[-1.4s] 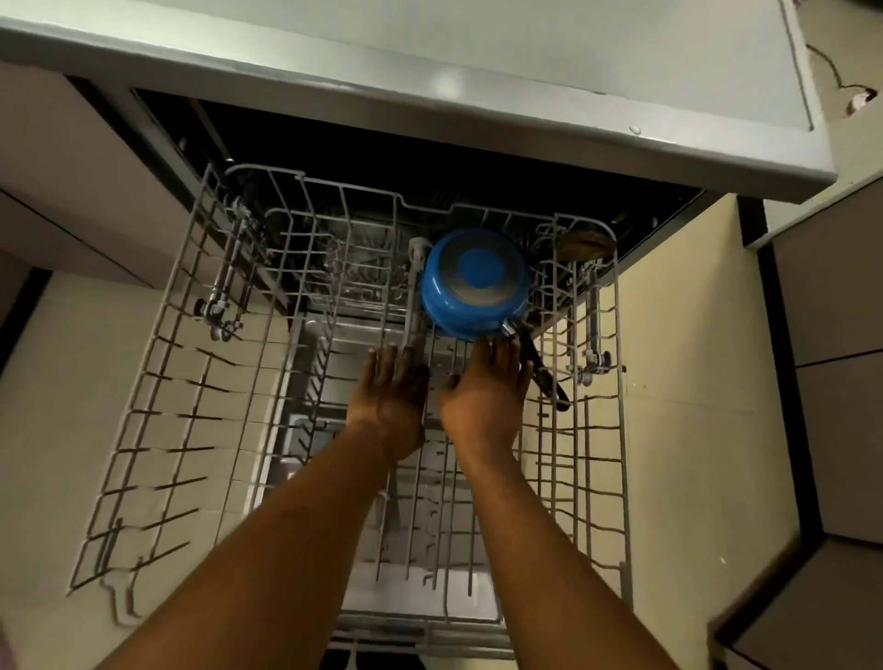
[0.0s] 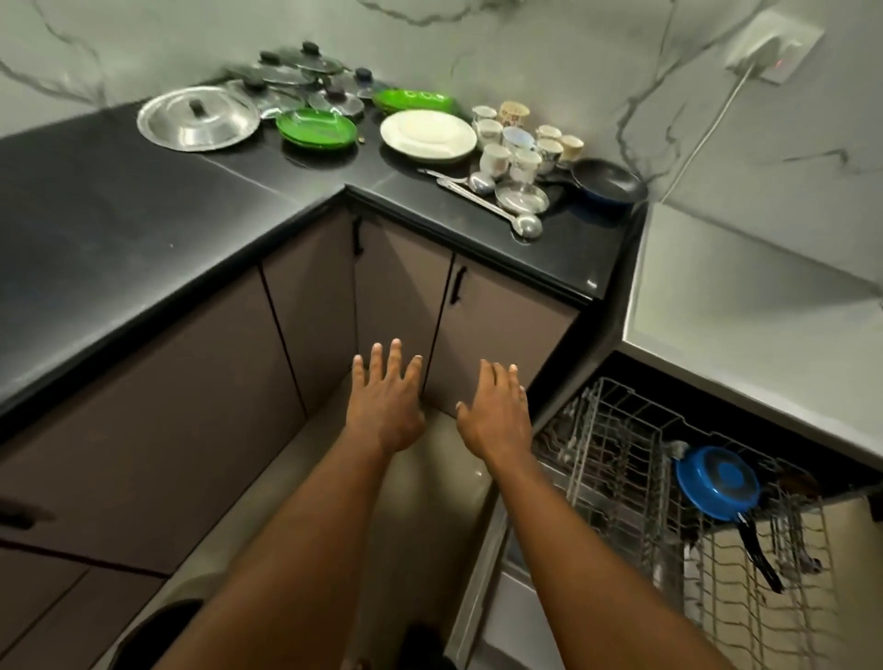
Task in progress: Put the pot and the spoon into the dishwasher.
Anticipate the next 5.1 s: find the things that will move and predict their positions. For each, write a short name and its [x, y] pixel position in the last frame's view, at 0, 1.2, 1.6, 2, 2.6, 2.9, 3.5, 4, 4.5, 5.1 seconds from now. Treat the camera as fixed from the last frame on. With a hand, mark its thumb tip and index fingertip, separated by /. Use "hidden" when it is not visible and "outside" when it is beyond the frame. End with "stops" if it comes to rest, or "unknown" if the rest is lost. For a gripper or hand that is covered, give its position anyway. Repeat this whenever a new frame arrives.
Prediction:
blue frying pan with black handle: [604, 181] [604, 181] [604, 181] [604, 181] [613, 168] [604, 136] [532, 179] [550, 250] [524, 324] [606, 479]
left hand: [413, 400]/[415, 347] [477, 238]/[486, 206] [485, 235]/[487, 204] [484, 239]/[487, 210] [485, 239]/[488, 212] [486, 239]/[487, 212] [497, 238]/[501, 215] [503, 318]/[508, 284] [475, 402]/[487, 360] [552, 556]/[565, 510]
right hand: [461, 396]/[492, 352] [517, 226]/[541, 211] [542, 186]/[558, 193] [566, 168]/[564, 182] [562, 183]/[565, 182] [579, 160]/[581, 175] [544, 214]/[563, 218] [569, 298]/[586, 292] [543, 402]/[561, 392] [659, 592]/[672, 581]

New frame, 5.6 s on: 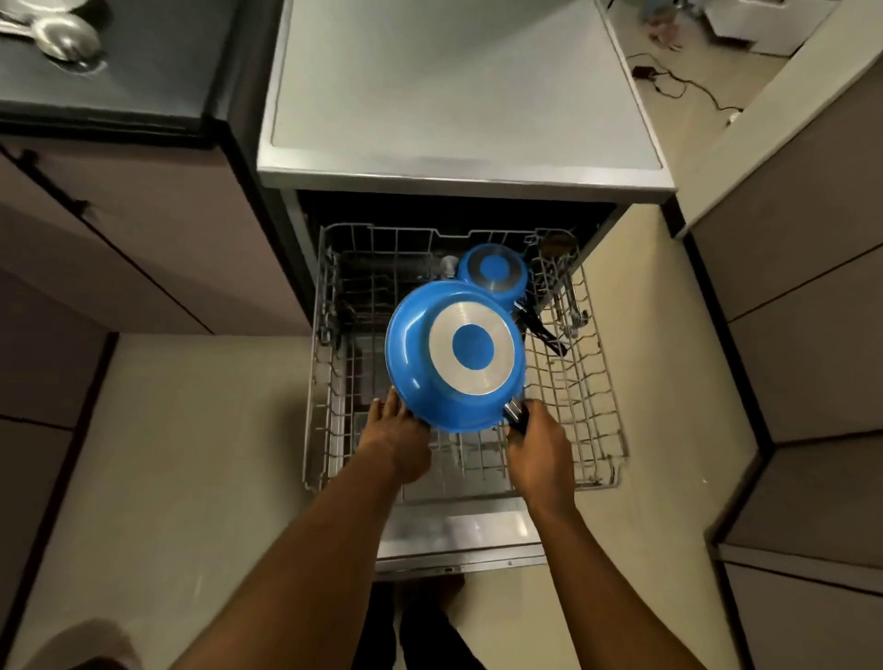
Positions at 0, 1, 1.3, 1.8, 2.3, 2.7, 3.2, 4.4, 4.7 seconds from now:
blue frying pan with black handle: [455, 355] [510, 378] [517, 377] [503, 376] [511, 377] [512, 375] stops
left hand: [422, 442]/[427, 397] [455, 418]/[457, 379] [459, 420]/[457, 378] [460, 421]/[463, 381] [460, 421]/[457, 380] [456, 420]/[460, 380] [442, 428]/[434, 384] outside outside
right hand: [516, 430]/[521, 412] [541, 443]/[548, 429] [539, 438]/[549, 426] [530, 433]/[542, 417] [541, 432]/[552, 416] [533, 437]/[556, 415] [467, 428]/[499, 398] [4, 342]/[43, 252] outside

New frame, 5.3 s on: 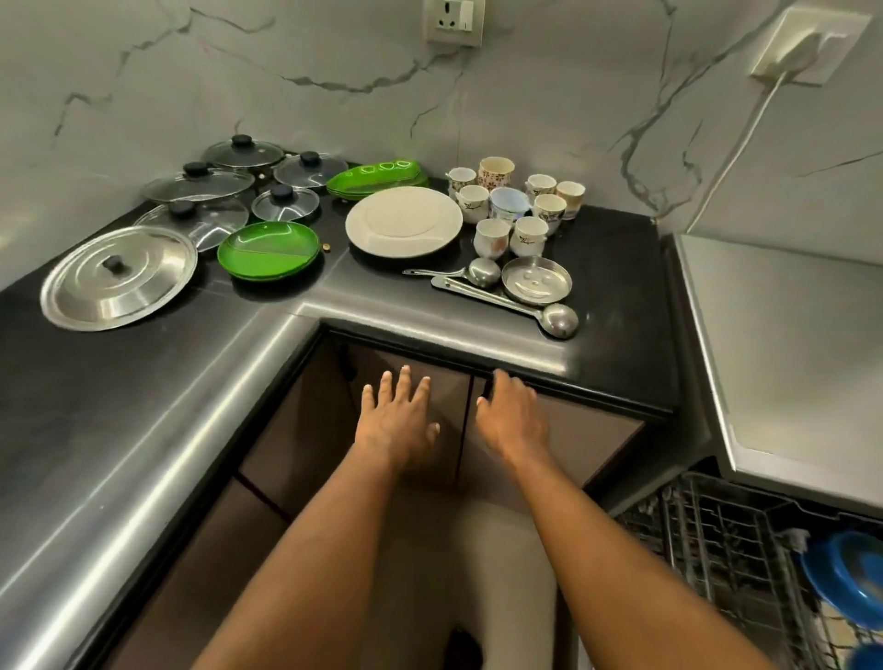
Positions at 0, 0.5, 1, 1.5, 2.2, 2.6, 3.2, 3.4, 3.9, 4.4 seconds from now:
long steel ladle: [510, 304] [510, 304] [503, 306] [526, 339] [537, 374] [560, 405] [646, 536] [659, 580] outside outside
left hand: [435, 414]/[424, 364] [415, 339]/[418, 297] [416, 342]/[422, 300] [418, 343]/[422, 300] [415, 341]/[421, 302] [461, 405]/[489, 370] [551, 588]/[573, 525] [571, 649]/[592, 573] outside outside
right hand: [481, 389]/[497, 372] [475, 305]/[487, 292] [473, 286]/[488, 296] [504, 323]/[532, 323] [527, 376]/[541, 375] [556, 438]/[561, 439] [640, 574]/[644, 573] [651, 631]/[658, 611] outside outside

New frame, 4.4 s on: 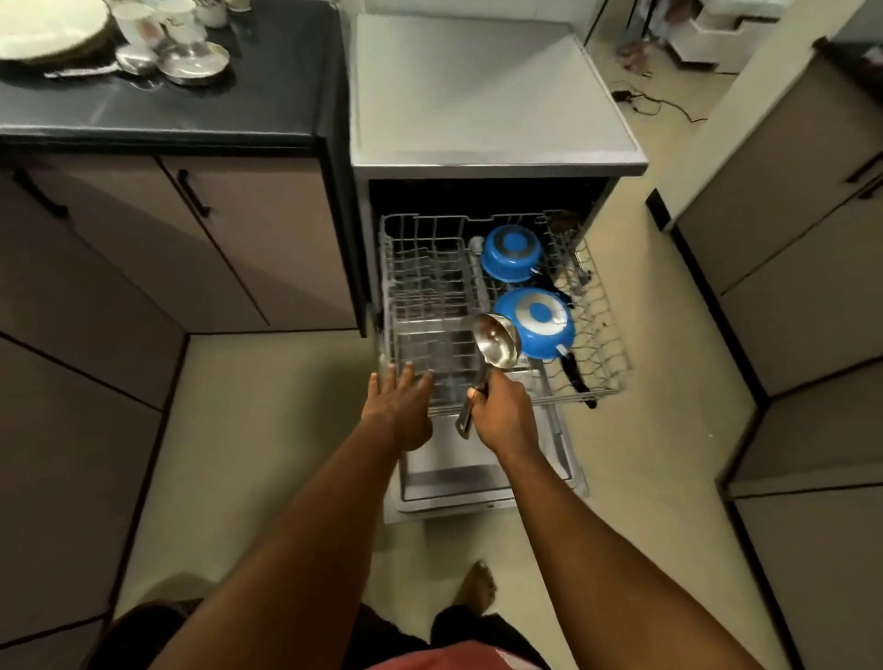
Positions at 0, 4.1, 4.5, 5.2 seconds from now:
long steel ladle: [484, 370] [570, 244] stops
left hand: [431, 418]/[437, 364] [500, 306]/[490, 288] [508, 311]/[502, 281] [422, 326]/[402, 287]
right hand: [480, 387]/[486, 381] [554, 278]/[573, 262] [537, 299]/[551, 282] [448, 305]/[462, 273]

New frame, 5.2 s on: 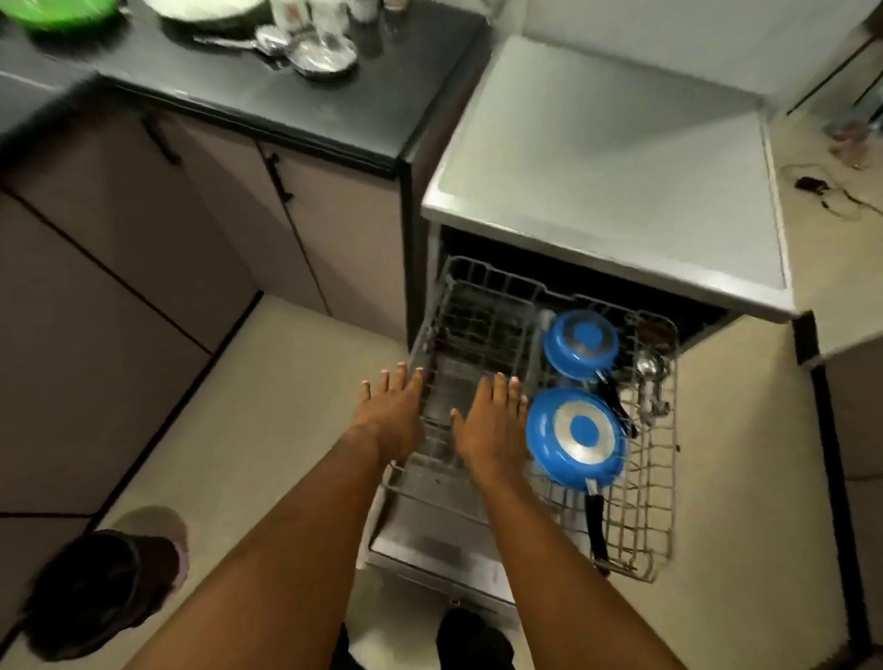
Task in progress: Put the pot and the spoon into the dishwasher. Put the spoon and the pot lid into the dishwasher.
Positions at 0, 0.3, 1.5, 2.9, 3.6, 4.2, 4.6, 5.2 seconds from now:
short steel ladle: [251, 43] [251, 43] [251, 43] [214, 28] [202, 41] [206, 64] [223, 100] [234, 226]
left hand: [408, 412]/[408, 356] [245, 345]/[232, 289] [123, 116]/[123, 68] [137, 90]/[167, 49] [138, 88]/[163, 46] [158, 102]/[180, 66] [176, 151]/[193, 112] [174, 271]/[188, 219]
right hand: [447, 399]/[482, 366] [243, 343]/[288, 298] [178, 91]/[208, 60] [208, 36]/[227, 41] [204, 56]/[219, 62] [199, 81]/[212, 83] [218, 125]/[225, 122] [229, 246]/[241, 252]

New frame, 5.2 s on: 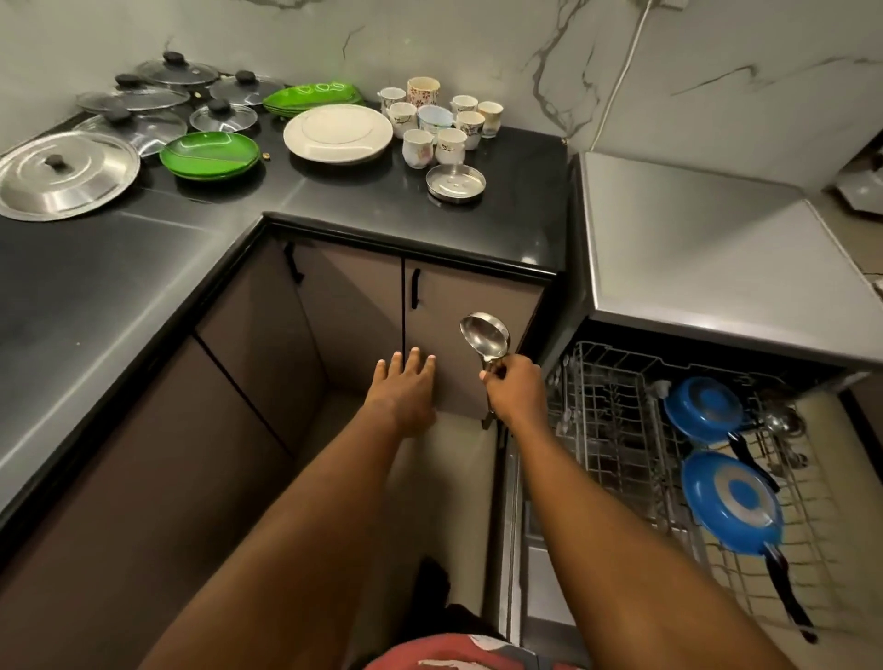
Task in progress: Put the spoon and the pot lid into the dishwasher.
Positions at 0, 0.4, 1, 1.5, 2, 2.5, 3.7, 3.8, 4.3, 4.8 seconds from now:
short steel ladle: [488, 356] [566, 476] [833, 573] [870, 536] [882, 463] [821, 450] [797, 459] stops
left hand: [429, 403]/[429, 351] [464, 538]/[463, 475] [752, 610]/[728, 558] [744, 540]/[725, 493] [700, 471]/[687, 443] [681, 465]/[679, 448] [679, 466]/[680, 448] [680, 465]/[679, 448] [691, 475]/[688, 442] [734, 522]/[716, 471]
right hand: [482, 374]/[488, 378] [568, 499]/[569, 493] [823, 599]/[826, 596] [842, 546]/[839, 527] [845, 462]/[860, 457] [790, 453]/[801, 449] [797, 467]/[801, 470] [794, 472]/[799, 474] [772, 489]/[775, 489] [757, 523]/[769, 494]

